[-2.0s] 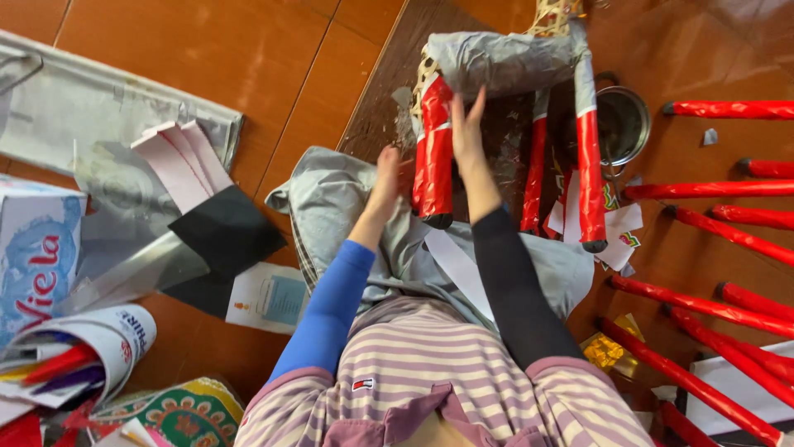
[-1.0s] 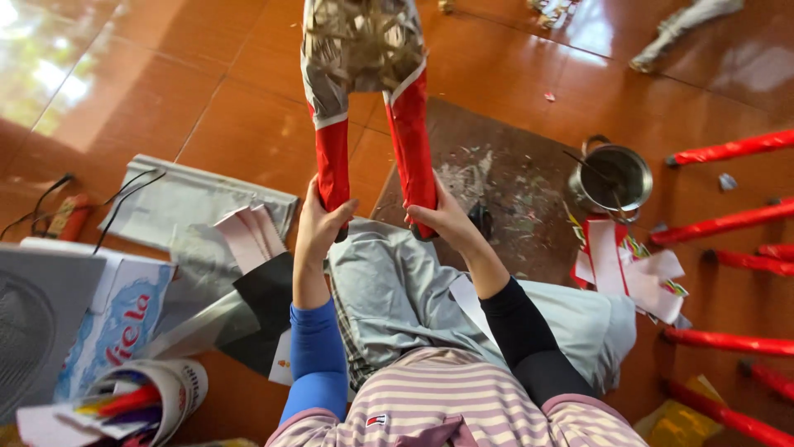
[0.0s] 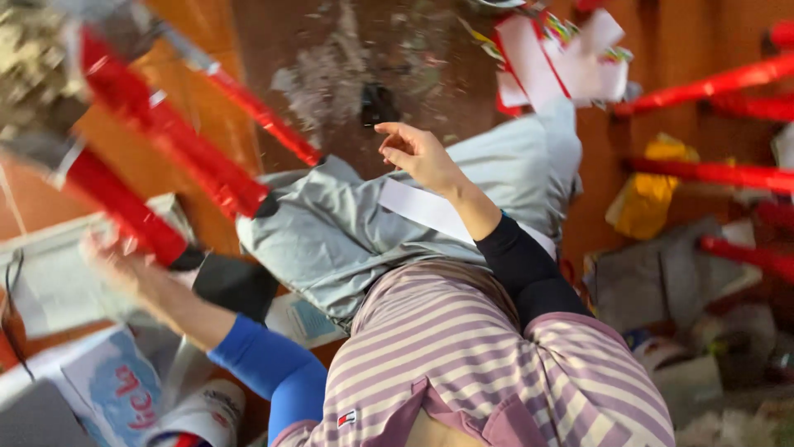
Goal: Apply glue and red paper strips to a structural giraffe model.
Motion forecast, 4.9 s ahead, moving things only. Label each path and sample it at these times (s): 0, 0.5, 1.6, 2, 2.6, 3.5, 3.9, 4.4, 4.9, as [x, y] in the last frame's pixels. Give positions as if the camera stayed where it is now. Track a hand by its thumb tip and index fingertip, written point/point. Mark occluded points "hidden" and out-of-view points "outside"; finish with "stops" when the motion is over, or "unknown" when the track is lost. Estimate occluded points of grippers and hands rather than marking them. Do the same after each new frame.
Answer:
red and white paper strip: [428, 209] [439, 192] [422, 176] [391, 165] [397, 165] [401, 178] [420, 192] [394, 144] [358, 68]
red and white paper strip: hidden hidden hidden hidden hidden hidden [377, 154] [419, 176] [389, 133]
left hand: [105, 246]/[85, 228] [385, 181]/[387, 155] [334, 133]/[339, 116] [434, 186]/[430, 183] [433, 198]/[431, 196] [411, 189]/[405, 201] [412, 154]/[425, 165] [385, 154]/[381, 122] [375, 144]/[365, 123]
right hand: [386, 151]/[378, 129] [444, 194]/[441, 166] [458, 190]/[457, 190] [439, 187]/[446, 186] [435, 192]/[444, 190] [423, 171]/[415, 169] [349, 318]/[365, 300] [416, 134]/[412, 104] outside

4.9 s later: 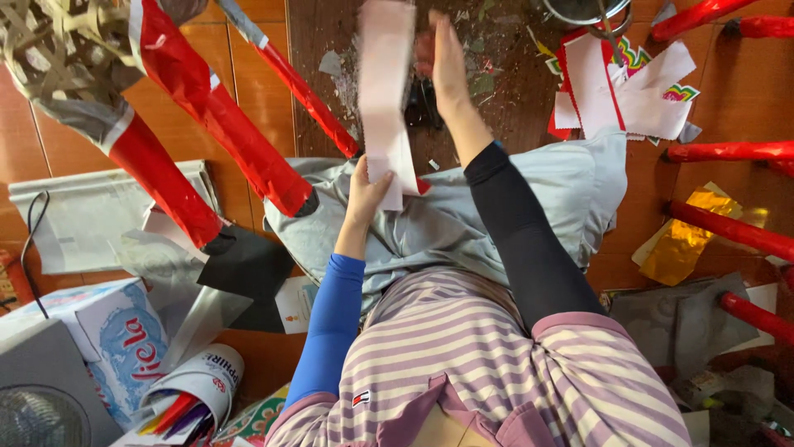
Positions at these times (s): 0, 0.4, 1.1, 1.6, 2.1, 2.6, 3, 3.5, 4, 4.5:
red and white paper strip: [386, 106] [402, 115] [408, 112] [417, 111] [415, 120] [415, 116] [414, 116] [410, 101] [414, 114] [424, 148]
red and white paper strip: [409, 168] [367, 88] [381, 78] [388, 78] [388, 98] stops
black-handled scissors: [421, 99] [441, 99] [497, 105] [535, 109] stops
thin glue brush: hidden [589, 13] [589, 13] outside [544, 39] [434, 90] [397, 69] [429, 143] [449, 186] [418, 103]
left hand: [394, 175]/[386, 154] [409, 157]/[403, 138] [414, 167]/[406, 149] [419, 165]/[410, 148] [414, 164]/[415, 154] [424, 167]/[420, 157] [425, 173]/[431, 164] [418, 155]/[429, 152] [410, 153]/[425, 148] [425, 191]/[444, 188]
right hand: [441, 25]/[430, 14] [457, 136]/[458, 100] outside [595, 53]/[614, 18] [547, 79]/[541, 65] [475, 105]/[468, 92] [437, 97]/[420, 78] [483, 166]/[473, 151] [495, 221]/[483, 204] [450, 124]/[444, 115]

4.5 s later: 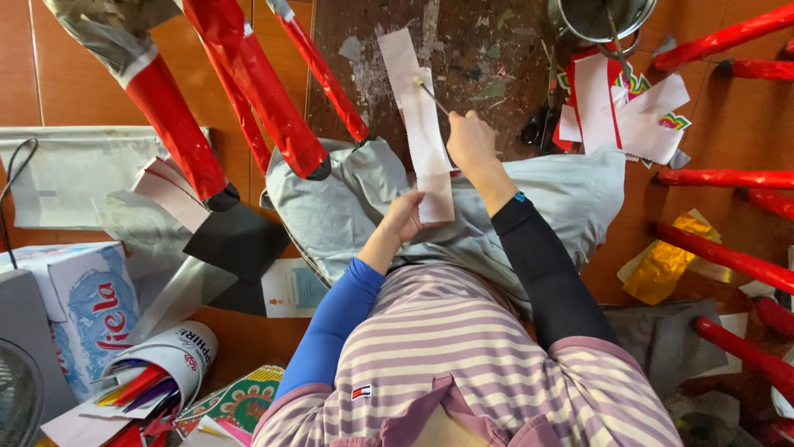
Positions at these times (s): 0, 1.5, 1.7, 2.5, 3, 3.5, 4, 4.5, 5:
red and white paper strip: [427, 147] [453, 84] [347, 91] [245, 75] [232, 43] [225, 24] [230, 14] [163, 6] [176, 4]
thin glue brush: [435, 101] [629, 69] stops
left hand: [421, 191]/[440, 190] [394, 123]/[421, 76] [259, 136]/[243, 74] [199, 142]/[205, 136] [101, 106]/[101, 104] [115, 61]/[118, 64] [155, 41]/[148, 28] [137, 54]/[89, 26] [83, 21]/[88, 24]
right hand: [458, 127]/[453, 117] [458, 152]/[461, 138] [424, 233]/[414, 207] [199, 82]/[187, 83] outside/[214, 9] outside outside/[208, 15] outside [176, 44]/[151, 25]

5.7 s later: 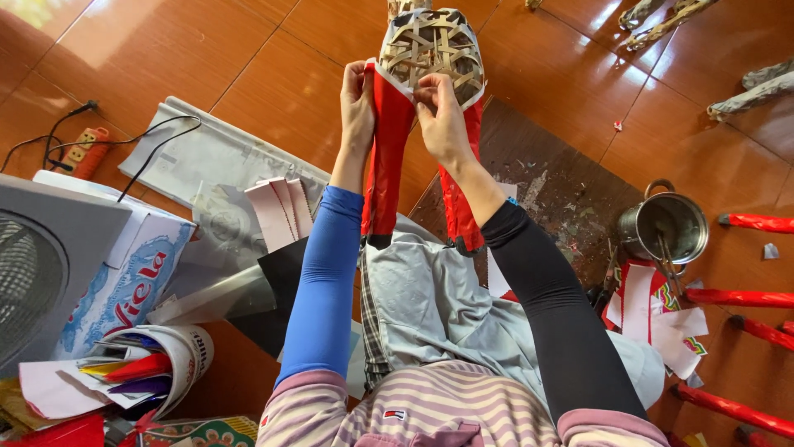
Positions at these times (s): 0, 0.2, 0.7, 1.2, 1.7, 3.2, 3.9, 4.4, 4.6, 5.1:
red and white paper strip: [391, 99] [390, 105] [387, 110] [388, 119] hidden [368, 112] stops
red and white paper strip: [498, 263] [498, 263] [498, 263] [498, 263] [498, 263] [527, 240] [521, 238] [509, 240] [506, 239] [499, 241]
thin glue brush: [665, 255] [665, 255] [665, 255] [665, 255] [665, 255] [691, 238] [659, 231] [592, 212] [537, 211] [511, 255]
left hand: [368, 69]/[375, 67] [371, 65]/[370, 62] [363, 88]/[375, 79] [345, 86]/[347, 74] [345, 258]/[367, 257] [498, 291]/[501, 282] [494, 292]/[494, 281] [494, 294]/[498, 287] [493, 298]/[497, 289] [489, 305]/[496, 293]
right hand: [417, 102]/[419, 85] [415, 109]/[416, 92] [413, 114]/[412, 97] [410, 125]/[408, 97] [528, 219]/[530, 207] [677, 266]/[679, 261] [632, 263]/[633, 256] [601, 247]/[585, 247] [546, 242]/[540, 230] [526, 304]/[516, 283]

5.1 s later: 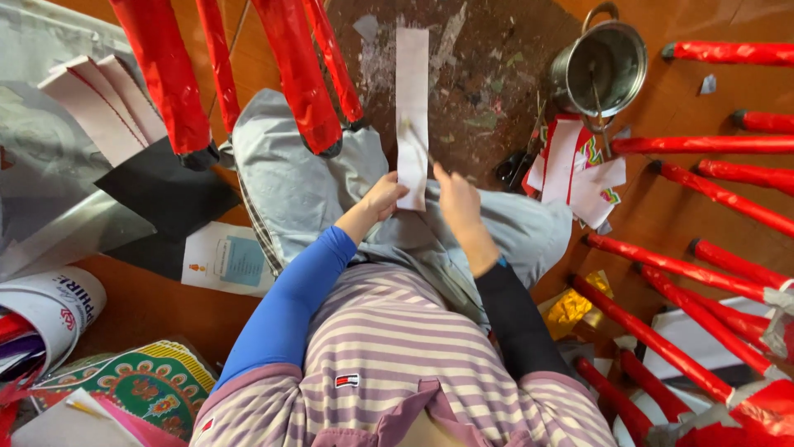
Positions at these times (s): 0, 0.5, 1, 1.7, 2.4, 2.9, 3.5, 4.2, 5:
woven giraffe model with red legs: [242, 52] [242, 52] [242, 52] [242, 52] [242, 52] outside outside outside outside
red and white paper strip: [412, 118] [417, 123] [419, 118] [421, 111] [436, 105] [468, 110] [465, 139] [436, 90] outside
thin glue brush: [421, 144] [454, 206] [485, 154] [503, 45] [626, 145] stops
left hand: [409, 190]/[417, 173] [410, 166]/[419, 154] [407, 164]/[416, 154] [407, 173]/[415, 163] [442, 122]/[458, 121] [283, 65]/[322, 44] [369, 163]/[345, 75] [367, 98]/[424, 113] outside
right hand: [446, 187]/[436, 165] [469, 250]/[462, 233] [491, 206]/[488, 187] [484, 103]/[488, 72] [468, 151]/[465, 144] [507, 142]/[519, 134] [504, 114]/[511, 109] [468, 87]/[468, 77] outside

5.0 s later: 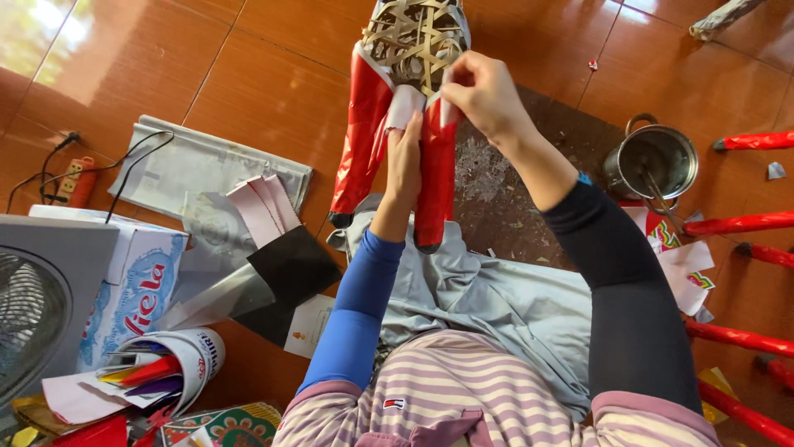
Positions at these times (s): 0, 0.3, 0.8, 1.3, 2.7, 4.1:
red and white paper strip: [419, 109] [411, 104] [414, 119] [410, 113] [468, 82] [460, 81]
left hand: [413, 112]/[424, 104] [422, 107]/[430, 100] [394, 106]/[411, 88] [400, 113]/[416, 99] [456, 120]/[468, 76] [474, 122]/[420, 70]
right hand: [445, 91]/[444, 86] [415, 84]/[417, 83] [420, 134]/[408, 116] [419, 136]/[421, 124] [497, 83]/[487, 91] [498, 63]/[493, 68]

